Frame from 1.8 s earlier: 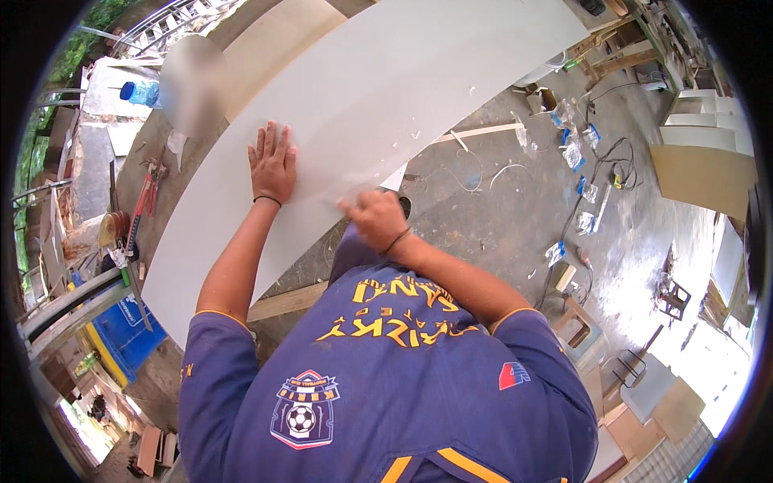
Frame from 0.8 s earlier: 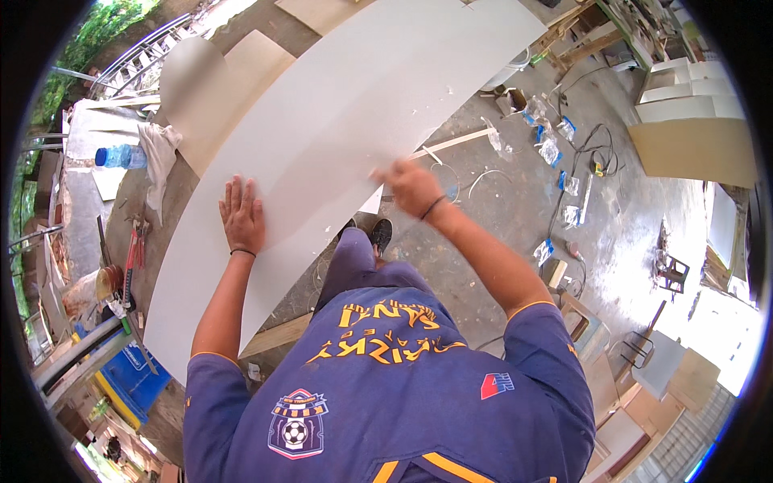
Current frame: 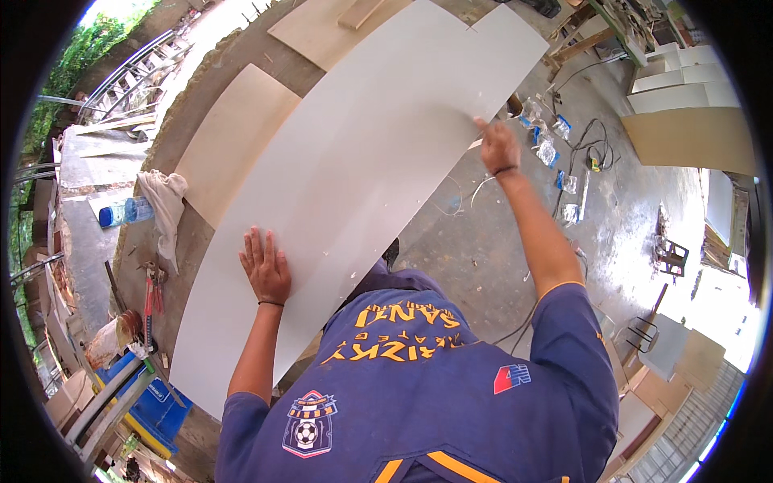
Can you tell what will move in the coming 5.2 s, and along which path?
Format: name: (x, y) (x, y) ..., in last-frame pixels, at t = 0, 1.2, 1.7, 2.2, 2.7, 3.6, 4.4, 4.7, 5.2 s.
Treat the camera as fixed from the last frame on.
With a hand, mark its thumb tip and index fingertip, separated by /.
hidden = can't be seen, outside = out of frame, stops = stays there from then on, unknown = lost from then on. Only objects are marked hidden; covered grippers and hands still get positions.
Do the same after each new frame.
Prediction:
thin metal blade: (476, 120) (441, 132) (458, 121) (433, 153) (385, 219) (404, 189) (492, 228) (508, 207) (512, 62)
right hand: (490, 136)/(477, 120) (451, 161)/(436, 144) (475, 138)/(461, 121) (444, 168)/(431, 154) (399, 229)/(383, 219) (412, 201)/(400, 189) (485, 247)/(491, 234) (500, 225)/(505, 212) (519, 78)/(515, 67)

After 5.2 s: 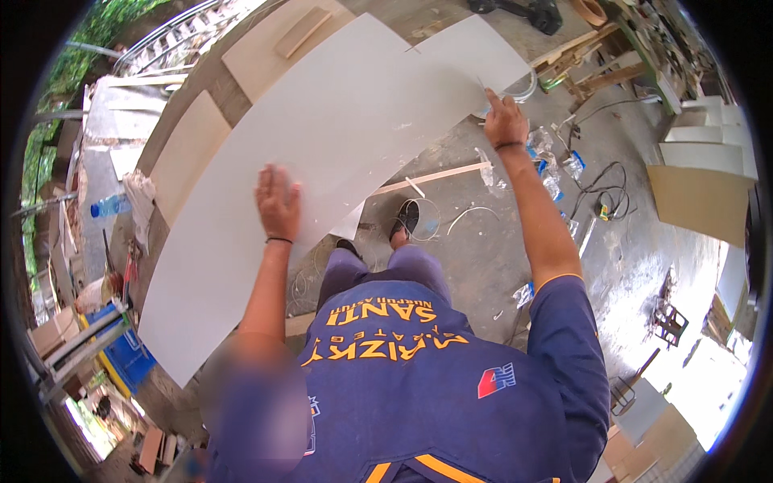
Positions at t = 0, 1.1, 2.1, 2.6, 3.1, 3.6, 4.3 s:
thin metal blade: (486, 88) (449, 111) (427, 139) (392, 159) (363, 190) (419, 153) (307, 242)
left hand: (297, 185)/(281, 168) (270, 186)/(258, 172) (268, 190)/(265, 170) (264, 192)/(261, 169) stops
right hand: (492, 109)/(488, 95) (461, 128)/(451, 111) (436, 160)/(427, 142) (403, 178)/(391, 160) (377, 206)/(361, 192) (417, 169)/(417, 152) (337, 242)/(319, 229)

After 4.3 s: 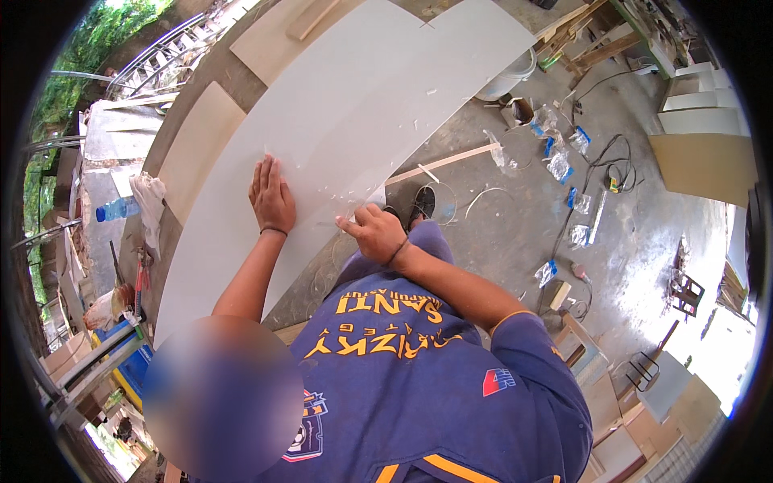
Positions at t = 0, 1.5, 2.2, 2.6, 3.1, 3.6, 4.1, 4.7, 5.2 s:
thin metal blade: (333, 223) (523, 43) (440, 114) (485, 75) (489, 75) (461, 86) (424, 124) (429, 110) (464, 86)
left hand: (281, 179)/(278, 159) (332, 129)/(309, 114) unknown
right hand: (366, 222)/(346, 209) (532, 59)/(519, 41) (462, 125)/(439, 111) (496, 93)/(483, 71) (495, 94)/(490, 70) (474, 97)/(464, 87) (444, 134)/(426, 122) (450, 125)/(432, 112) (487, 91)/(470, 78)

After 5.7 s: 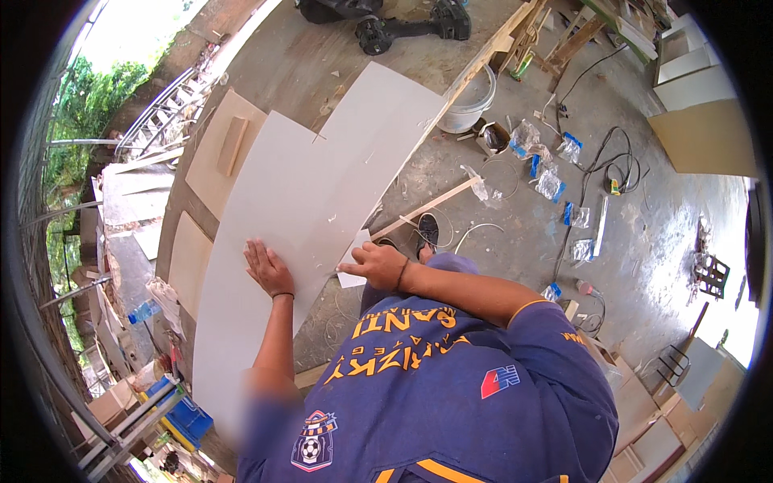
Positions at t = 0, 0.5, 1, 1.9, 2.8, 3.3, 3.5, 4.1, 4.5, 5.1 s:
thin metal blade: (337, 268) (501, 191) (442, 181) (424, 134) (412, 152) (432, 116) (446, 102) (455, 96) (458, 91) (441, 107)
left hand: (271, 249)/(257, 236) (415, 183)/(412, 154) (311, 205)/(300, 185) stops
right hand: (364, 264)/(342, 258) (501, 187)/(500, 179) (453, 178)/(451, 170) (432, 145)/(431, 139) (425, 158)/(427, 154) (442, 126)/(438, 118) (448, 119)/(449, 116) (457, 106)/(461, 106) (457, 106)/(461, 107) (451, 113)/(455, 112)

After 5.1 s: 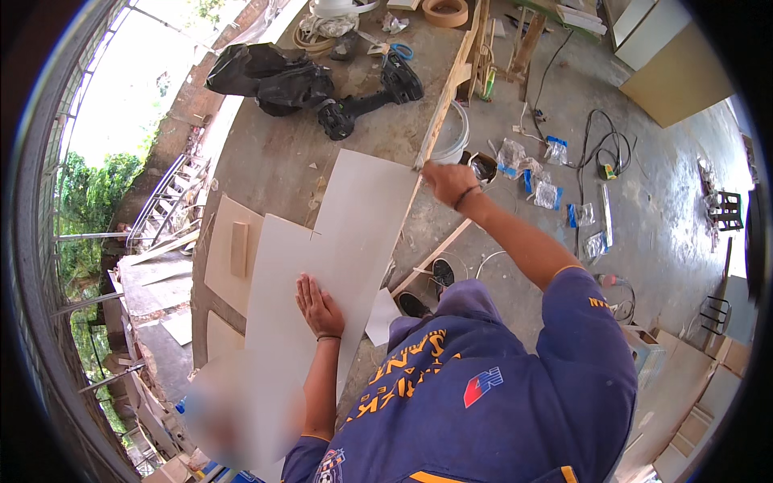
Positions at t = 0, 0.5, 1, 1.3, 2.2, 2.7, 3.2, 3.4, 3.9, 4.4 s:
thin metal blade: (418, 169) (413, 172) (408, 192) (408, 190) (431, 150) (433, 142) (418, 177) (439, 143) (436, 147) (443, 144)
right hand: (428, 173)/(432, 170) (421, 179)/(423, 175) (417, 201)/(415, 195) (417, 197)/(416, 192) (433, 165)/(438, 162) (438, 157)/(439, 155) (429, 183)/(429, 179) (443, 152)/(447, 151) (422, 158)/(430, 153) (432, 153)/(437, 148)

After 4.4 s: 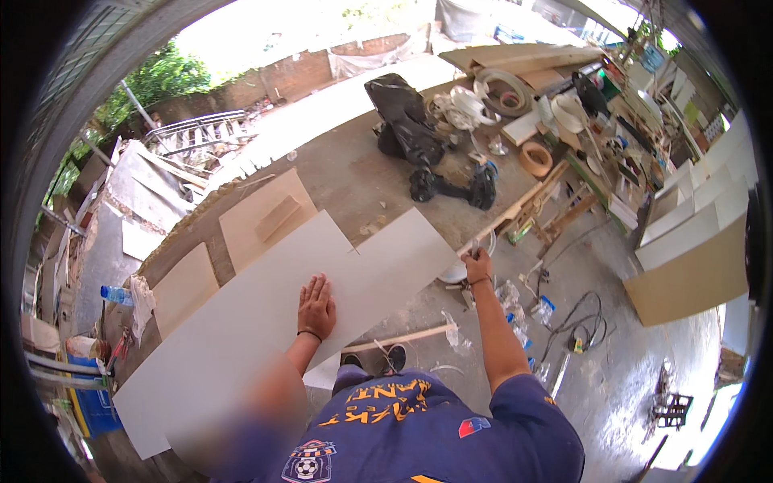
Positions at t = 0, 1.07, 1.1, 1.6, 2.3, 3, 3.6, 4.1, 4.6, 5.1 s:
thin metal blade: (473, 252) (464, 251) (462, 250) (360, 322) (398, 292) (367, 313) (347, 325) (271, 393) (310, 354) (390, 291)
left hand: (329, 299)/(327, 281) (331, 359)/(334, 338) (325, 361)/(327, 340) (277, 358)/(265, 338) (282, 374)/(273, 350) (259, 400)/(248, 377) (259, 400)/(254, 379) (255, 398)/(254, 380) (237, 427)/(209, 401) (238, 430)/(209, 399)
right hand: (462, 254)/(467, 253) (464, 264)/(466, 254) (463, 261)/(464, 250) (372, 331)/(364, 323) (401, 306)/(395, 294) (374, 329)/(365, 311) (352, 340)/(347, 327) (287, 403)/(275, 395) (319, 366)/(306, 352) (393, 309)/(391, 292)

